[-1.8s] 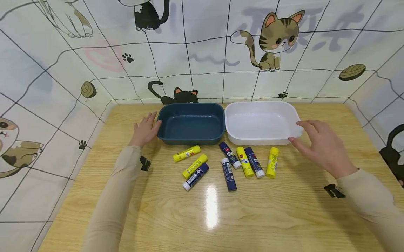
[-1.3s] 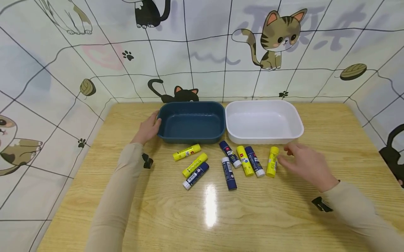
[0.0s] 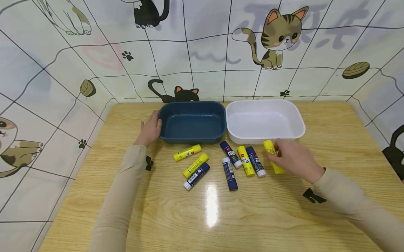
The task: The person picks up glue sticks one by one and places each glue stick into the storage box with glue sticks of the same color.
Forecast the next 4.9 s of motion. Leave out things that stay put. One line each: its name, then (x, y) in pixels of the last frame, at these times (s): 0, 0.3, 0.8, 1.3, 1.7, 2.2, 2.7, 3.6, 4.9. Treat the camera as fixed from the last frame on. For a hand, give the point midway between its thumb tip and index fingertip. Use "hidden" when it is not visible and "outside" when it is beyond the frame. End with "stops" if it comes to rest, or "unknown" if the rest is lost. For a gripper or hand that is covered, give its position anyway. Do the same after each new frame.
yellow glue stick: (273, 157) (271, 151) (263, 142) (244, 140) (222, 138) (198, 133) (180, 125) (181, 128) (168, 127)
right hand: (275, 154) (273, 149) (265, 139) (245, 138) (223, 137) (199, 131) (182, 123) (184, 121) (198, 134)

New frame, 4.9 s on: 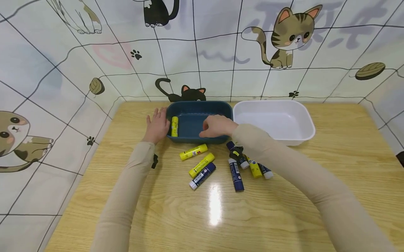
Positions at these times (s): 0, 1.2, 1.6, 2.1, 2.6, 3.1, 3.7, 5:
dark blue glue stick: (265, 170) (265, 170) (265, 170) (265, 170) (262, 162) (263, 164) (269, 160) (277, 122)
right hand: (205, 134) (243, 155) (256, 157) (266, 158) (263, 161) (262, 161) (267, 156) (275, 118)

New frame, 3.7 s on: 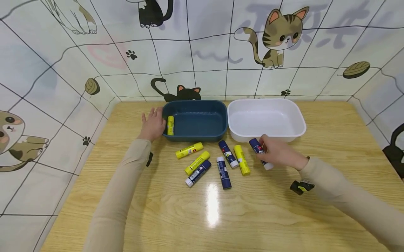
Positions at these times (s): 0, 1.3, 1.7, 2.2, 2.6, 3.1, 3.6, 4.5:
dark blue glue stick: (261, 154) (268, 118) (274, 112) (275, 116) (271, 120) (271, 123) (264, 123) (264, 123)
right hand: (260, 152) (267, 116) (273, 110) (275, 113) (272, 117) (273, 120) (277, 118) (266, 126)

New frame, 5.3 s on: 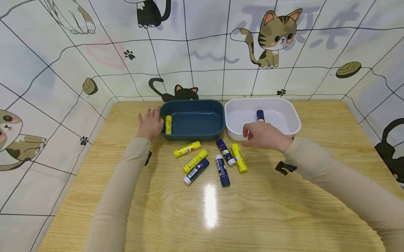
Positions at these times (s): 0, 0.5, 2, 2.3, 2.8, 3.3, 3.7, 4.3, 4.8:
yellow glue stick: (239, 158) (239, 158) (237, 154) (233, 150) (222, 139) (213, 129) (208, 122) (204, 117) (208, 121)
right hand: (247, 142) (240, 153) (235, 151) (231, 147) (221, 136) (212, 126) (209, 118) (206, 115) (211, 119)

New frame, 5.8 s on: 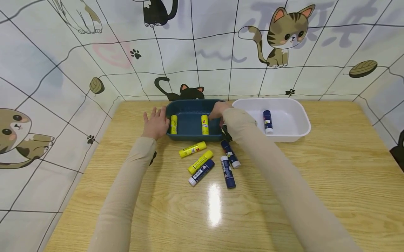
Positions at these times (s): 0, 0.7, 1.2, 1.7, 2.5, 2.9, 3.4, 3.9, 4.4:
dark blue glue stick: (230, 154) (230, 154) (230, 154) (230, 154) (230, 154) (230, 154) (231, 155) (236, 156) (243, 155)
dark blue glue stick: (228, 172) (228, 172) (228, 172) (228, 172) (228, 172) (228, 172) (226, 173) (242, 170) (242, 170)
right hand: (214, 118) (212, 120) (217, 126) (218, 131) (226, 145) (231, 152) (231, 153) (234, 154) (242, 153)

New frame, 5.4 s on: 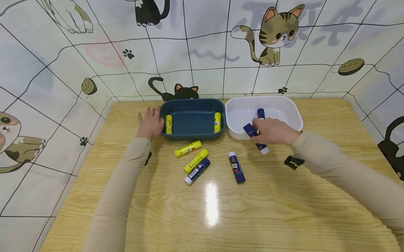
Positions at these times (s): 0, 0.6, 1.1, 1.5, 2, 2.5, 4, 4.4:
dark blue glue stick: (256, 139) (272, 129) (276, 118) (278, 116) (280, 112) (281, 117) (286, 124) (286, 124)
right hand: (256, 137) (271, 126) (277, 117) unknown

